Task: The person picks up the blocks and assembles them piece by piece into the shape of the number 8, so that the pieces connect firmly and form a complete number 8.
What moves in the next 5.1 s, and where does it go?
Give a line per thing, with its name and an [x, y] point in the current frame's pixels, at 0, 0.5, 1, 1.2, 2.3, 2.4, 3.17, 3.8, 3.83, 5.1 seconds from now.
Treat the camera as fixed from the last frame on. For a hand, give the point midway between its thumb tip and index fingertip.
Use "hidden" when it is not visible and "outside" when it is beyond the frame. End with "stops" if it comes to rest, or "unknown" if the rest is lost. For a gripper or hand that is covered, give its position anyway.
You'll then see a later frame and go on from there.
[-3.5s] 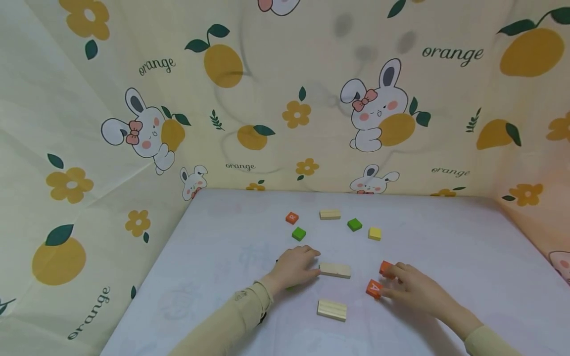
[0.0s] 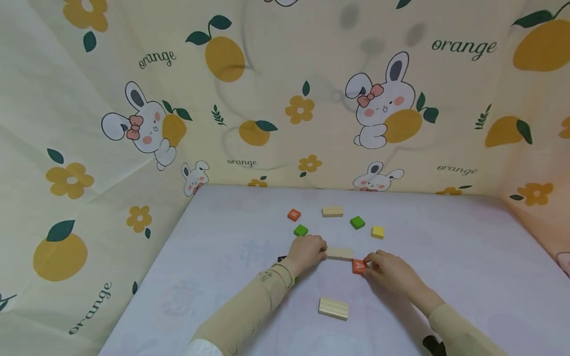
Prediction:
plain orange block: [389, 265] [389, 265] [389, 265] [391, 263] [390, 264] [388, 263] [363, 246] [357, 246] stops
right hand: [369, 269] [370, 267] [381, 262] [389, 264] [400, 267] [399, 265] [373, 248] [366, 248] stops

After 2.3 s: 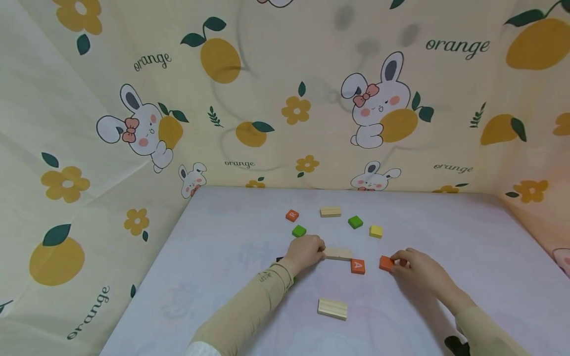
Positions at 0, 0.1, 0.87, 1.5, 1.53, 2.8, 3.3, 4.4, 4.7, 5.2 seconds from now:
plain orange block: [387, 263] [386, 262] [361, 246] [355, 245] stops
left hand: [329, 254] [329, 253] [329, 253] [329, 253] [329, 253] [329, 252] [317, 239] [303, 234] [304, 237] [310, 240]
right hand: [398, 266] [396, 264] [370, 248] [364, 247] stops

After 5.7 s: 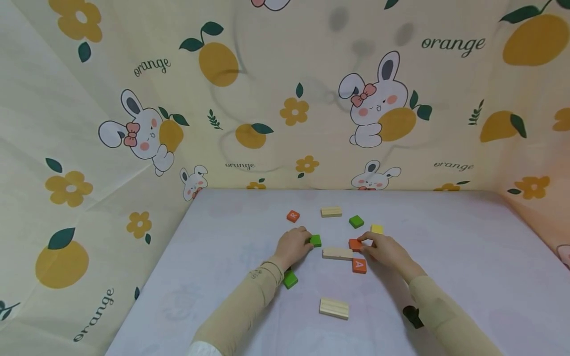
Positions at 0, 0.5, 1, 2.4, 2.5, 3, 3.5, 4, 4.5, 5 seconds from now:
green square block: [290, 279] [290, 279] [290, 279] [290, 279] [290, 279] [290, 280] [290, 278] [296, 276] [307, 268] [316, 263]
left hand: [318, 242] [320, 242] [320, 242] [294, 251] [293, 253] [296, 274] [294, 275] [300, 275] [311, 269] [320, 263]

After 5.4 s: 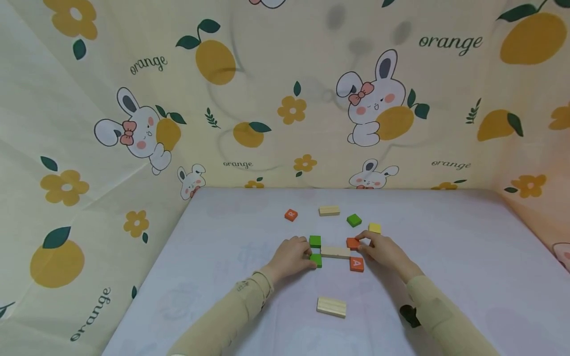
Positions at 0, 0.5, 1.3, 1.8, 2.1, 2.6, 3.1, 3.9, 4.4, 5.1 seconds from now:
yellow square block: [375, 227] [375, 227] [375, 227] [374, 229] [374, 229] [376, 234] [379, 245] [376, 273] [365, 281] [355, 278]
right hand: [361, 245] [360, 244] [364, 239] [381, 231] [382, 230] [384, 237] [387, 247] [383, 274] [373, 282] [364, 286]

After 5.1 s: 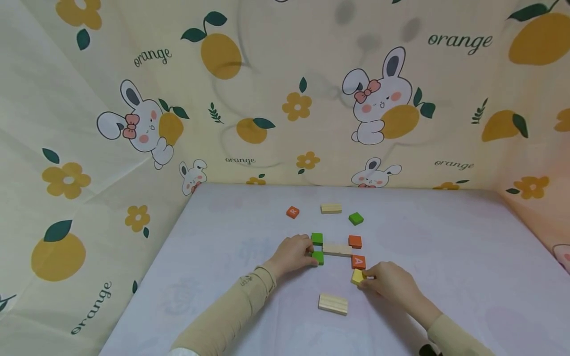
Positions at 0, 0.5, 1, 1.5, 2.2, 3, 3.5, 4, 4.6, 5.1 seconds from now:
black block with letter K: hidden hidden hidden hidden hidden [284, 260] [284, 259] [283, 259] [299, 266] [310, 269]
left hand: [321, 259] [320, 259] [320, 259] [319, 260] [319, 259] [297, 260] [288, 261] [286, 261] [301, 268] [311, 272]

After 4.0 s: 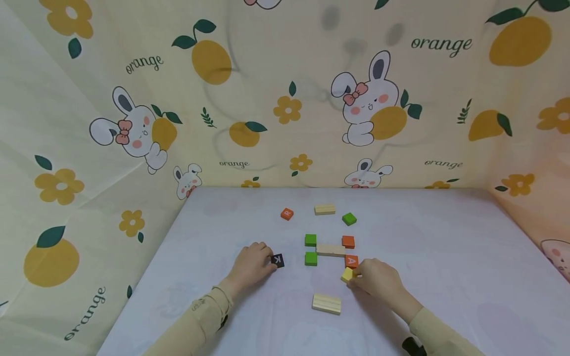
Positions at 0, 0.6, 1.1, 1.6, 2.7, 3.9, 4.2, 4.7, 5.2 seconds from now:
black block with letter K: [277, 260] [292, 267] [303, 270] [310, 271] stops
left hand: [280, 262] [294, 269] [305, 273] [310, 273] stops

